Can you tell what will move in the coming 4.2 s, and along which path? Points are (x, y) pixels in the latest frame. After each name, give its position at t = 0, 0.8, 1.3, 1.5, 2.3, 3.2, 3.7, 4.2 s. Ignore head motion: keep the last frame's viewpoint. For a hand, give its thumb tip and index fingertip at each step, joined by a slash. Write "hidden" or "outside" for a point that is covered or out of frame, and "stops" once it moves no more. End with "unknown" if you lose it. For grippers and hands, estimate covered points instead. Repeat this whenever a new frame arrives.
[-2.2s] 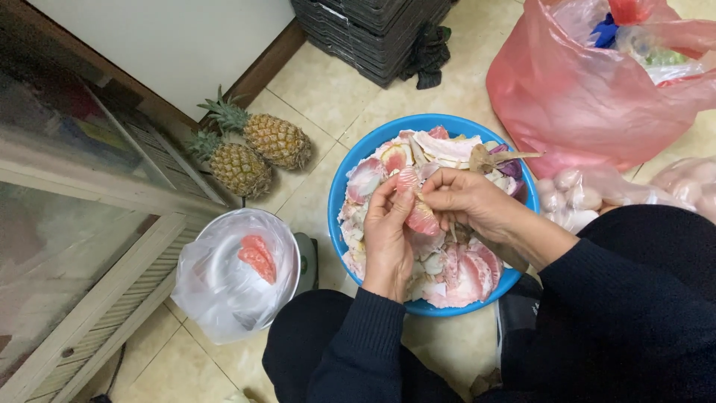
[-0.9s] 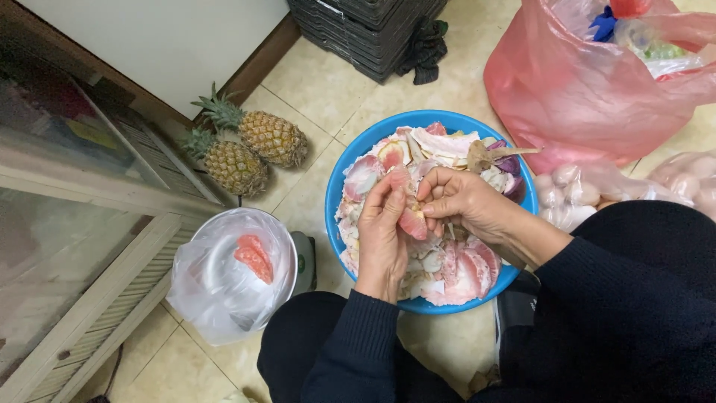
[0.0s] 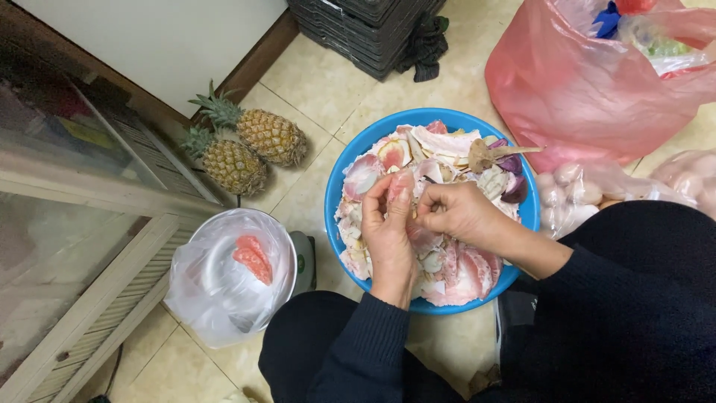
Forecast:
pink pomelo segment: (403, 196) (398, 203) (401, 201) (400, 199) (402, 195) (378, 206) (388, 215) (389, 219)
dark-bladed knife with wooden handle: (491, 239) (491, 239) (491, 239) (491, 239) (491, 239) (480, 221) (499, 219) (497, 225)
left hand: (411, 185)/(391, 170) (390, 182)/(379, 166) (391, 183)/(381, 165) (393, 183)/(384, 165) (387, 185)/(386, 159) (344, 186)/(363, 164) (357, 189)/(373, 176) (353, 192)/(374, 180)
right hand: (419, 222)/(422, 218) (424, 199)/(425, 193) (433, 199)/(430, 196) (424, 208)/(418, 202) (428, 210)/(424, 204) (485, 238)/(467, 190) (498, 242)/(495, 188) (496, 250)/(482, 214)

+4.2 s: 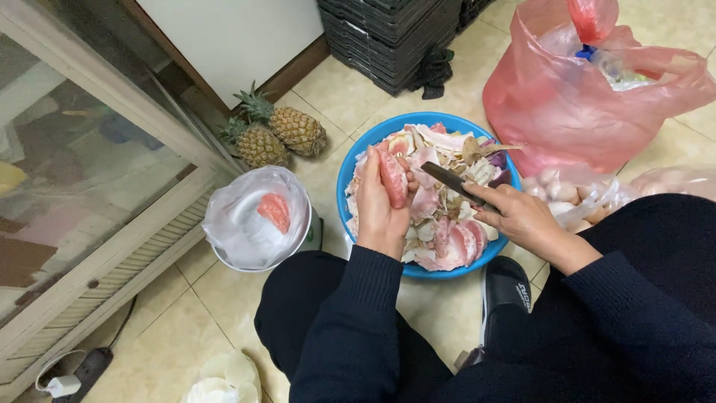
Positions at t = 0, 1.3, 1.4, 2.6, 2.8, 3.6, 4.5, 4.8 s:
pink pomelo segment: (393, 177) (395, 166) (394, 167) (412, 172) (410, 167) (400, 166) (412, 160) (409, 163)
dark-bladed knife with wooden handle: (481, 199) (469, 216) (468, 215) (508, 182) (467, 177) (447, 196) (456, 185) (502, 164)
left hand: (367, 149)/(384, 146) (368, 147)/(392, 152) (366, 147)/(389, 154) (390, 144)/(404, 138) (389, 139)/(403, 134) (370, 150)/(383, 142) (394, 134)/(404, 124) (390, 135)/(405, 124)
right hand: (479, 215)/(469, 188) (442, 227)/(438, 178) (442, 227)/(435, 179) (481, 151)/(460, 129) (459, 185)/(448, 160) (425, 205)/(423, 161) (448, 176)/(430, 163) (489, 151)/(469, 126)

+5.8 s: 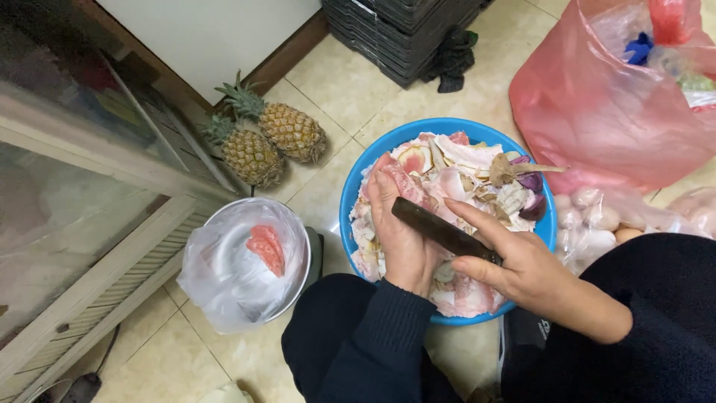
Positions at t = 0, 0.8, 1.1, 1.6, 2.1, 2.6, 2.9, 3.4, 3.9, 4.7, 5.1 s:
pink pomelo segment: (407, 190) (419, 194) (426, 201) (425, 206) (420, 194) (436, 199) (438, 208) (450, 224) (454, 227) (416, 215) (249, 252)
dark-bladed knife with wooden handle: (488, 255) (478, 243) (471, 231) (525, 248) (490, 259) (483, 252) (490, 257) (498, 249) (517, 247) (503, 219) (491, 213)
left hand: (378, 179)/(393, 154) (388, 185)/(392, 164) (396, 180)/(405, 157) (402, 176)/(419, 153) (404, 183)/(409, 158) (420, 193)/(417, 166) (420, 191)/(413, 162) (434, 196)/(437, 169) (440, 194)/(452, 169) (398, 187)/(413, 157) (250, 240)/(247, 233)
right hand: (460, 269)/(453, 207) (437, 251)/(433, 194) (466, 245)/(444, 205) (505, 224)/(482, 195) (460, 270)/(458, 205) (461, 257)/(453, 198) (468, 265)/(452, 205) (485, 255)/(459, 214) (511, 233)/(474, 211) (484, 216)/(477, 195) (476, 217)/(474, 185)

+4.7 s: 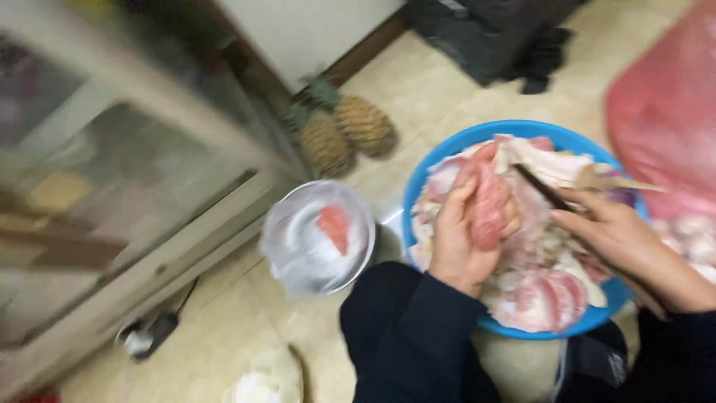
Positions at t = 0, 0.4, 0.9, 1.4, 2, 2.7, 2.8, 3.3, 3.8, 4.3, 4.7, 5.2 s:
pink pomelo segment: (488, 206) (317, 225) (311, 232) (320, 240) stops
pink pomelo segment: (528, 299) (528, 299) (528, 299) (528, 299) (522, 285) (535, 252) (534, 239) (470, 185) (468, 187) (505, 203) (508, 220) (538, 245)
dark-bladed knife with wooden handle: (582, 227) (568, 220) (576, 214) (598, 216) (643, 229) (634, 234) (635, 235) (562, 268) (555, 265) (561, 256) (559, 239) (616, 214)
left hand: (472, 177)/(491, 149) (319, 214)/(316, 208) (313, 213)/(303, 219) (378, 201)/(375, 180) (509, 269)/(506, 267) (521, 238)/(509, 218) (514, 229)/(503, 204) (446, 156)/(454, 157) (447, 158)/(452, 163) (487, 170)/(488, 175) (492, 187)/(496, 187) (535, 213)/(546, 192)
right hand: (559, 221)/(554, 199) (550, 222)/(551, 188) (552, 215)/(551, 186) (562, 221)/(590, 164) (623, 239)/(650, 166) (621, 232)/(634, 177) (621, 233)/(633, 173) (531, 276)/(530, 212) (519, 269)/(516, 207) (518, 258)/(515, 195) (551, 232)/(527, 197) (629, 193)/(582, 168)

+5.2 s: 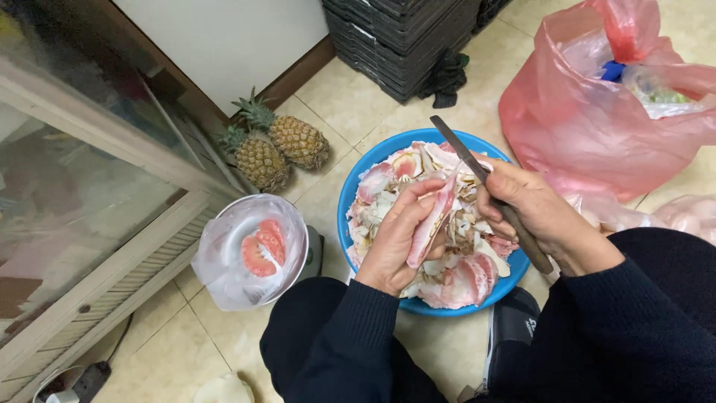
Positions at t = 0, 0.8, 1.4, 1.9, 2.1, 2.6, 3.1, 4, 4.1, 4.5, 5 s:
pink pomelo segment: (432, 222) (406, 199) (426, 199) (438, 209) (440, 197) (423, 196) (419, 190) (432, 210) (426, 209) (419, 194) (453, 200)
dark-bladed knife with wooden handle: (492, 190) (488, 234) hidden hidden hidden hidden (516, 225) stops
left hand: (430, 197)/(439, 179) (388, 174)/(396, 178) (404, 177)/(411, 176) (416, 182)/(430, 181) (443, 184)/(441, 179) (401, 175)/(415, 161) (410, 178)/(403, 159) (407, 184)/(433, 183) (399, 189)/(428, 182) (415, 172)/(419, 176) (443, 188)/(437, 176)
right hand: (495, 171)/(463, 157) (468, 218)/(473, 205) (438, 204)/(434, 197) (451, 196)/(449, 199) (453, 192)/(450, 195) (451, 200)/(450, 209) (433, 211)/(435, 211) (471, 177)/(477, 177) (479, 174)/(483, 176) (434, 218)/(429, 179) (470, 194)/(474, 157)

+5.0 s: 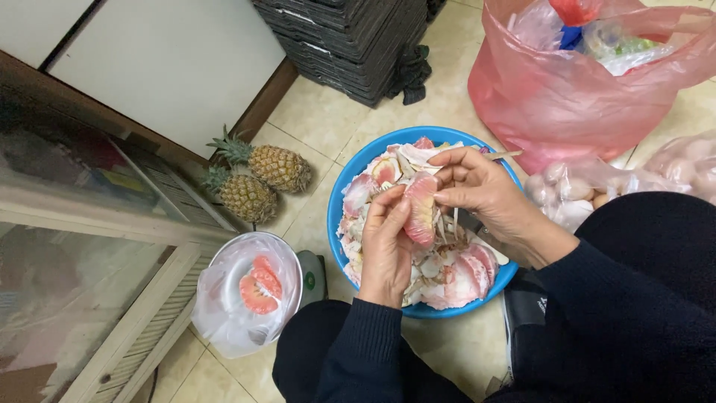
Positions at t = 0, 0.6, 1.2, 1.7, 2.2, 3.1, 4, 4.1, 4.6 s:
pink pomelo segment: (420, 209) (420, 209) (421, 216) (421, 217) (420, 218) (402, 220) (394, 218) (399, 219) (381, 215)
left hand: (408, 198)/(402, 186) (414, 203)/(401, 191) (409, 203)/(406, 191) (407, 206)/(405, 195) (414, 204)/(418, 193) (379, 200)/(395, 191) (380, 193)/(382, 208) (389, 196)/(391, 188) (338, 203)/(360, 190)
right hand: (436, 199)/(434, 159) (437, 186)/(435, 181) (441, 189)/(435, 184) (443, 192)/(438, 187) (440, 203)/(434, 195) (426, 208)/(434, 207) (420, 202)/(419, 194) (420, 191)/(420, 180) (421, 209)/(421, 192)

